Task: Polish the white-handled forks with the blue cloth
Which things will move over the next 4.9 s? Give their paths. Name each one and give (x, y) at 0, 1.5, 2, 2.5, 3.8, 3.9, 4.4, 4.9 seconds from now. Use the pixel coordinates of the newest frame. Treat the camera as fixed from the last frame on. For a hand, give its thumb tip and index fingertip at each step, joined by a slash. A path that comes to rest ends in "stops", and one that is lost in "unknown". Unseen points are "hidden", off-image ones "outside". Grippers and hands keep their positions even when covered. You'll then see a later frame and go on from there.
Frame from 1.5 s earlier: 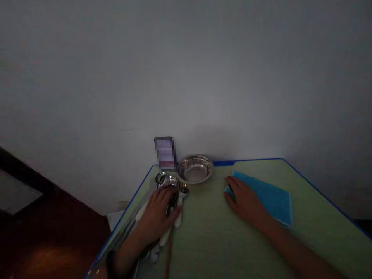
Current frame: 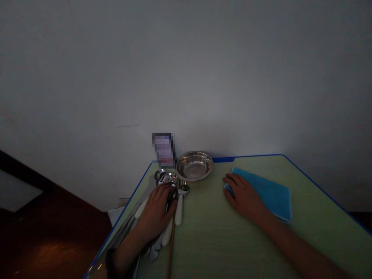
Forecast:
blue cloth: (265, 194) (265, 194) (265, 194) (265, 194) (259, 189) (258, 177) (255, 166) (255, 194)
white-handled fork: (143, 206) hidden hidden (157, 192) (215, 172) (213, 176) (215, 177) (227, 175)
left hand: (175, 201)/(177, 189) (168, 198)/(170, 196) (163, 194)/(162, 186) (156, 198)/(158, 192) (218, 172)/(216, 174) (215, 173)/(210, 183) (213, 182)/(213, 182) (223, 181)/(226, 173)
right hand: (227, 190)/(223, 180) (226, 189)/(223, 179) (225, 189)/(222, 179) (226, 190)/(222, 179) (250, 160)/(253, 167) (253, 154)/(259, 163) (265, 142)/(269, 154) (255, 164)/(237, 161)

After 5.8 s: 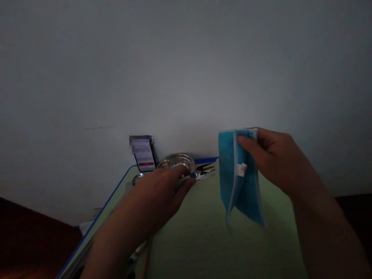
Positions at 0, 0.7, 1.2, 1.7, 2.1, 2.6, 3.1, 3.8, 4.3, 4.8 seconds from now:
blue cloth: (239, 175) (223, 159) (209, 173) (217, 177) (228, 186) (228, 174) (236, 196) stops
white-handled fork: (192, 176) (191, 196) (187, 180) (201, 187) (201, 189) (199, 188) (205, 192) (211, 193) stops
left hand: (194, 182)/(193, 180) (191, 198)/(190, 204) (191, 167)/(193, 185) (212, 191)/(213, 183) (202, 196)/(203, 187) (202, 195)/(203, 188) (211, 199)/(216, 188) (208, 202)/(214, 193) (209, 204)/(209, 201) (208, 206)/(210, 200)
right hand: (239, 137)/(243, 153) (243, 143)/(235, 142) (231, 182)/(225, 189) (213, 186)/(213, 184) (230, 193)/(218, 190) (230, 185)/(221, 187) (221, 196)/(219, 195) (229, 197)/(226, 198) (224, 192)/(225, 195) (226, 195)/(226, 196)

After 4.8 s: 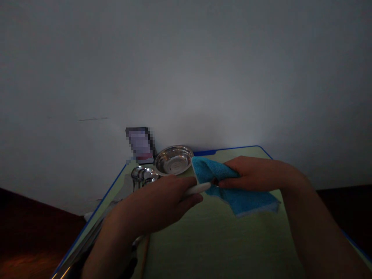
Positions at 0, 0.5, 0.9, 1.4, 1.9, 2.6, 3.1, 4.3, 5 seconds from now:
blue cloth: (232, 190) (231, 191) (230, 191) (231, 190) (230, 190) (230, 188) (228, 189) (230, 188) (227, 182)
left hand: (202, 197)/(205, 192) (202, 197)/(200, 192) (202, 198)/(204, 191) (202, 198)/(202, 191) (204, 195)/(200, 193) (202, 195)/(209, 182) (202, 194)/(211, 185) (203, 195)/(208, 191) (201, 195)/(197, 197)

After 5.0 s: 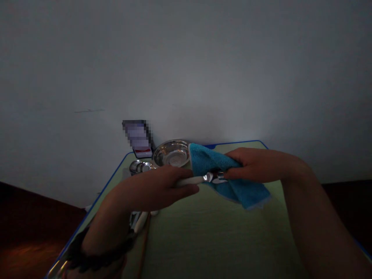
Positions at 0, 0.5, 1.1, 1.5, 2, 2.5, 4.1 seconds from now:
blue cloth: (227, 176) (215, 169) (213, 163) (209, 145) (222, 162) (205, 166) (197, 170)
white-handled fork: (201, 179) (196, 174) (198, 164) (203, 166) (207, 179) (197, 171) hidden
left hand: (200, 188)/(196, 190) (196, 181)/(199, 179) (201, 170)/(205, 172) (208, 169)/(209, 176) (205, 183)/(203, 178) (196, 181)/(195, 174) unknown
right hand: (222, 177)/(223, 178) (223, 177)/(203, 164) (208, 156)/(210, 159) (216, 140)/(211, 144) (229, 157)/(223, 156) (216, 160)/(206, 164) (206, 167)/(201, 168)

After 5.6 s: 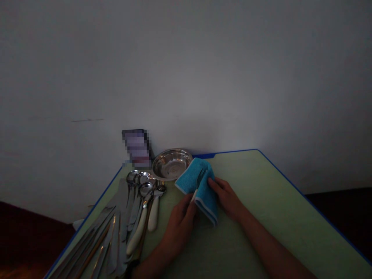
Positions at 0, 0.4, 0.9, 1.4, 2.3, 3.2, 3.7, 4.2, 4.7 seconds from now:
blue cloth: (200, 185) (201, 186) (204, 184) (203, 186) (204, 174) (206, 175) (203, 177) (207, 182) (212, 192)
white-handled fork: (195, 195) (195, 194) (197, 189) (197, 195) (196, 194) (198, 196) (189, 187) (192, 187) (194, 191)
left hand: (198, 200)/(204, 199) (200, 199)/(206, 200) (201, 197)/(207, 198) (202, 197)/(208, 202) (200, 196)/(204, 196) (204, 197)/(205, 207) (184, 188)/(185, 185) (183, 187)/(186, 188) (182, 188)/(187, 192)
right hand: (208, 180)/(199, 180) (209, 179)/(201, 180) (209, 179)/(202, 182) (206, 185)/(202, 180) (205, 172)/(204, 169) (207, 170)/(205, 169) (205, 180)/(202, 173) (205, 184)/(203, 176) (217, 197)/(210, 187)

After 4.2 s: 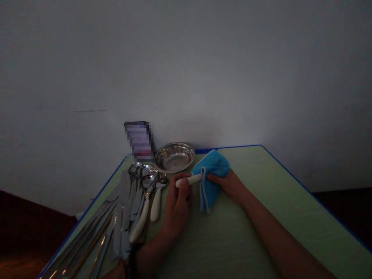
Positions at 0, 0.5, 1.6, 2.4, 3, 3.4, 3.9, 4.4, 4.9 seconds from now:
blue cloth: (210, 174) (215, 184) (221, 178) (218, 177) (219, 182) (222, 186) (219, 187) (217, 184) (220, 172)
white-handled fork: (195, 178) (198, 181) (208, 185) (204, 183) (206, 186) (204, 185) (203, 182) (203, 183) (208, 187)
left hand: (187, 177)/(190, 179) (185, 178)/(191, 182) (200, 184)/(203, 188) (202, 183)/(202, 186) (203, 184)/(203, 189) (198, 180)/(199, 187) (199, 181)/(197, 182) (194, 180)/(200, 187) (205, 188)/(206, 215)
right hand: (208, 176)/(206, 168) (220, 189)/(213, 180) (226, 159)/(215, 163) (217, 174)/(213, 160) (214, 173)/(213, 177) (214, 184)/(211, 180) (216, 184)/(210, 178) (214, 176)/(209, 176) (227, 158)/(221, 165)

